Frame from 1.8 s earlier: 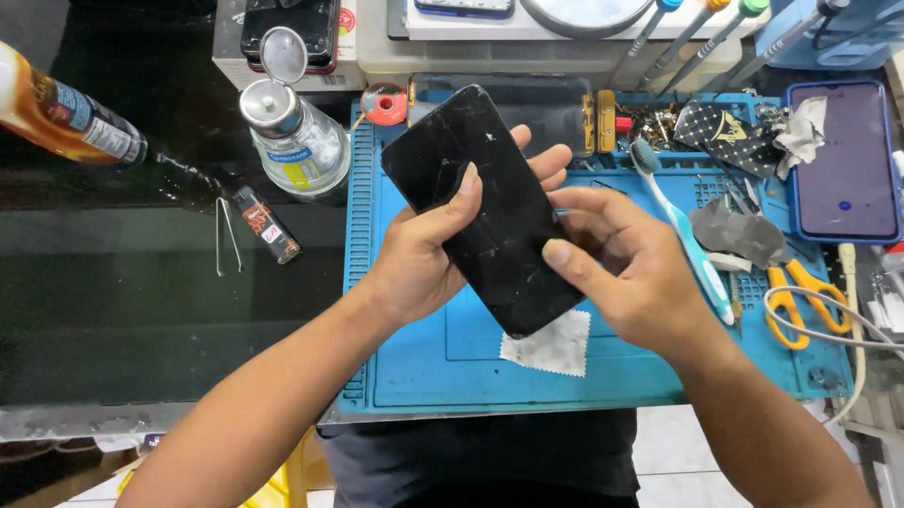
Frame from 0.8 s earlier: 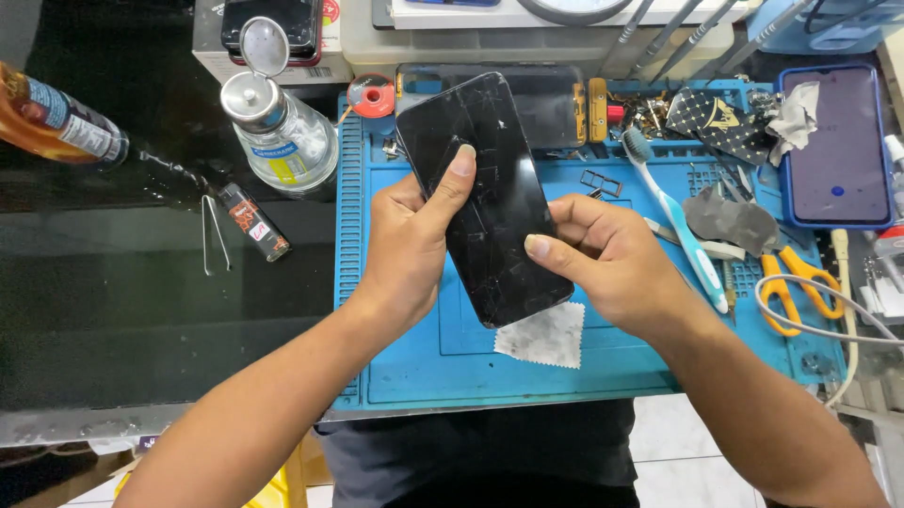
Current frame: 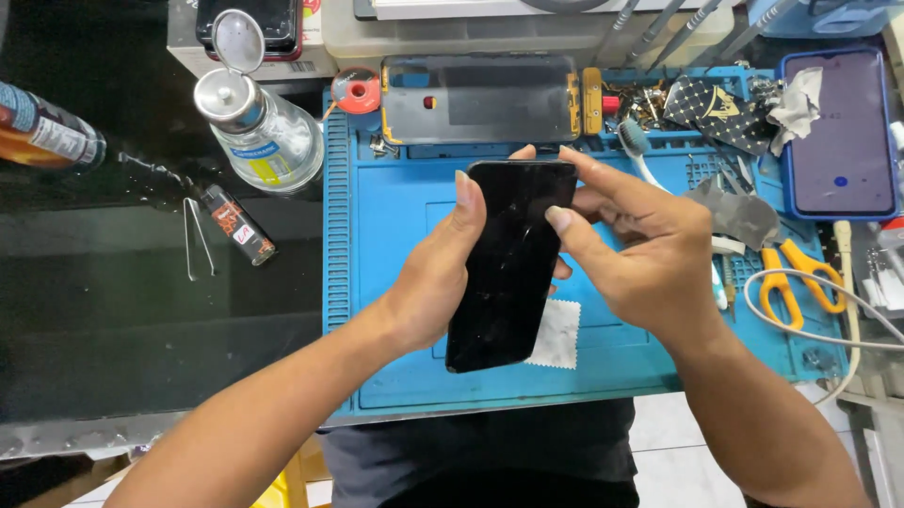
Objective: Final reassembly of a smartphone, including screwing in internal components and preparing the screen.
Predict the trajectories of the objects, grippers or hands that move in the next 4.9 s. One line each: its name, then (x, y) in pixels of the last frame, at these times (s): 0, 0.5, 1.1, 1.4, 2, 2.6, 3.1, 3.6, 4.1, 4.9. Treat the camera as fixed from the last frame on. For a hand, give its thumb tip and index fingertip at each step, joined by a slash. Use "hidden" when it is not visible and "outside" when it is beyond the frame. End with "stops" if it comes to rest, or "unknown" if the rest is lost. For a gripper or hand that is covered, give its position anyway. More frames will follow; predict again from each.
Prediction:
black smartphone with cracked screen: (508, 261) (506, 264) (502, 260) (505, 268) (486, 248) (456, 214) (461, 218) (409, 184) (399, 190) (407, 196)
left hand: (464, 179)/(538, 151) (459, 175)/(559, 202) (466, 185)/(551, 198) (458, 170)/(565, 202) (411, 146)/(536, 176) (358, 131)/(513, 164) (372, 136)/(515, 166) (292, 111)/(444, 116) (283, 115)/(416, 115) (291, 121)/(421, 120)
right hand: (555, 217)/(572, 151) (576, 194)/(568, 157) (557, 189)/(556, 203) (611, 153)/(613, 164) (538, 242)/(554, 131) (506, 278)/(508, 165) (506, 282)/(508, 177) (514, 262)/(525, 204) (485, 292)/(485, 289) (497, 282)/(495, 270)

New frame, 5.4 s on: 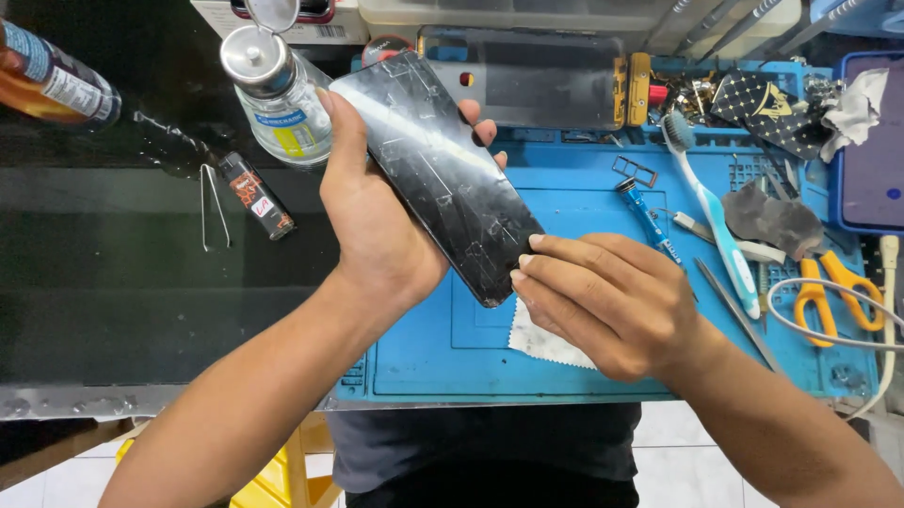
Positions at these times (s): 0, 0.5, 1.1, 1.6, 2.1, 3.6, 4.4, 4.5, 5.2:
black smartphone with cracked screen: (436, 176) (413, 150) (421, 163) (421, 173) (420, 174) (435, 158) (427, 157) (431, 156) (411, 144)
left hand: (319, 93)/(449, 95) (269, 106)/(416, 57) (291, 97)/(399, 63) (319, 101)/(410, 77) (325, 99)/(419, 85) (354, 108)/(461, 91) (341, 106)/(449, 89) (347, 109)/(455, 85) (315, 109)/(420, 66)
right hand: (513, 286)/(514, 276) (526, 276)/(533, 163) (533, 264)/(529, 245) (518, 283)/(512, 266) (523, 280)/(513, 268) (507, 278)/(506, 264) (509, 275)/(507, 256) (513, 269)/(510, 258) (513, 253)/(522, 252)

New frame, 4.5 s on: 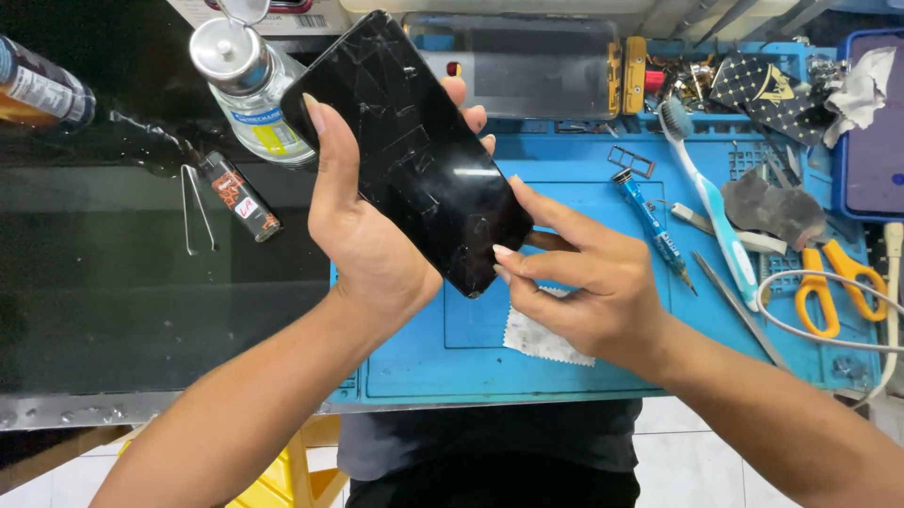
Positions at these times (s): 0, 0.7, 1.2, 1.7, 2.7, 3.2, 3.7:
black smartphone with cracked screen: (411, 154) (390, 143) (394, 146) (388, 143) (379, 145) (381, 148) (385, 150)
left hand: (316, 108)/(432, 79) (281, 110)/(393, 60) (276, 106)/(398, 63) (274, 108)/(397, 65) (280, 123)/(385, 70) (273, 117)/(380, 64) (276, 113)/(389, 71)
right hand: (503, 268)/(500, 257) (502, 253)/(512, 250) (516, 262)/(525, 240) (505, 251)/(517, 253) (515, 243)/(515, 246) (532, 228)/(539, 225) (563, 201)/(564, 200)

